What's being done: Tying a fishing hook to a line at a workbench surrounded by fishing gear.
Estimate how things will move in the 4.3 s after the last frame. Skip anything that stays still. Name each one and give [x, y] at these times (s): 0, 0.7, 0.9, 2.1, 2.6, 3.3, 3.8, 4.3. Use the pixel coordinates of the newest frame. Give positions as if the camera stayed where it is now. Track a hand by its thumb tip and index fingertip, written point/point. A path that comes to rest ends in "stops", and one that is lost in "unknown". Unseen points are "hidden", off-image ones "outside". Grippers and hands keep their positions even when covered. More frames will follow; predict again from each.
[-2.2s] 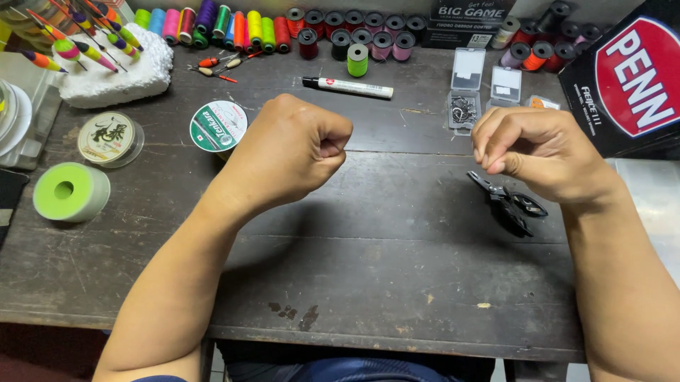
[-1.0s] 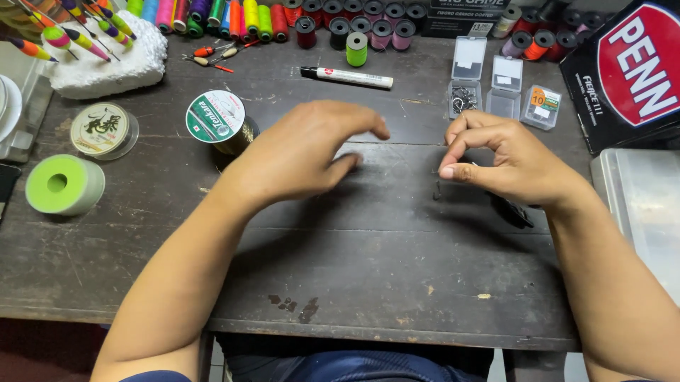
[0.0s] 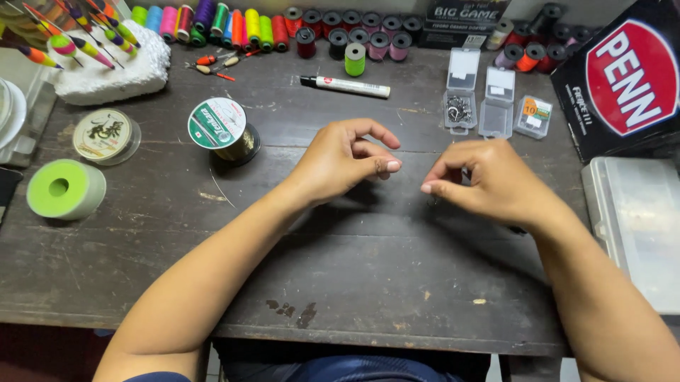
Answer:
thin clear piece of fishing line: [412, 180] [390, 185] [390, 190] [394, 173] [395, 175] [399, 172] [396, 184] [389, 175]
left hand: [394, 166]/[396, 146] [380, 163]/[378, 147] [378, 165]/[372, 149] [381, 185]/[383, 165] [373, 181]/[377, 164] [378, 178]/[377, 149] [394, 183]/[395, 166] [378, 167]/[381, 160]
right hand: [425, 185]/[429, 187] [407, 201]/[405, 208] [404, 210]/[406, 211] [405, 161]/[407, 158] [410, 161]/[411, 161] [411, 170]/[411, 167] [390, 188]/[389, 185] [409, 181]/[409, 166]

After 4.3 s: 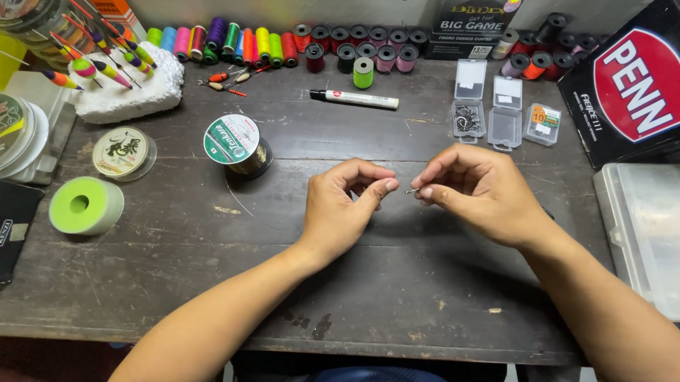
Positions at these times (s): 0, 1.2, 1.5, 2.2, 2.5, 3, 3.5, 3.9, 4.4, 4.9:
small dark fishing hook: [412, 191] [437, 224] stops
thin clear piece of fishing line: [402, 188] [396, 179] [402, 187] [438, 171] [437, 181] [423, 186] [423, 189] [414, 194] [413, 203] [402, 201]
left hand: [391, 180]/[393, 173] [391, 177]/[389, 174] [404, 184]/[400, 175] [408, 198]/[412, 191] [398, 185]/[402, 184] [402, 194]/[403, 195] [407, 202]/[414, 190] [406, 196]/[412, 190] [409, 207]/[404, 181] [398, 191]/[397, 169]
right hand: [422, 193]/[421, 178] [452, 221]/[435, 220] [403, 197]/[399, 188] [480, 134]/[481, 137] [494, 163]/[500, 168] [449, 183]/[452, 168] [436, 175]/[440, 115] [417, 194]/[435, 116] [414, 203]/[429, 123] [405, 203]/[420, 128]

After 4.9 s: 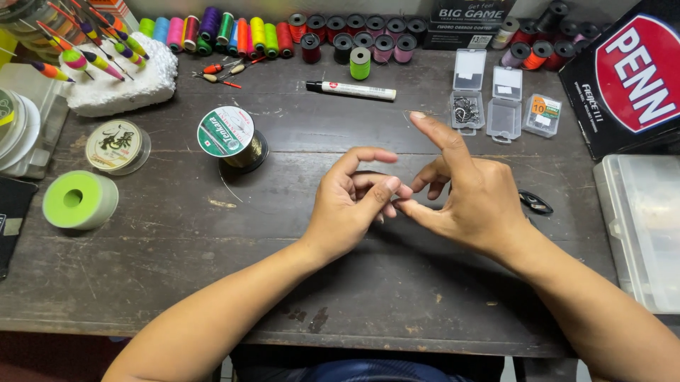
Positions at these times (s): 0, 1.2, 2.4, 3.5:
thin clear piece of fishing line: [398, 193] [407, 194] [401, 180] [449, 176]
left hand: [395, 183]/[394, 161] [408, 195]/[393, 171] [398, 181]/[389, 182] [388, 179]/[385, 189]
right hand: [402, 196]/[418, 119] [399, 184]/[410, 133] [402, 178]/[448, 108] [517, 179]/[514, 174]

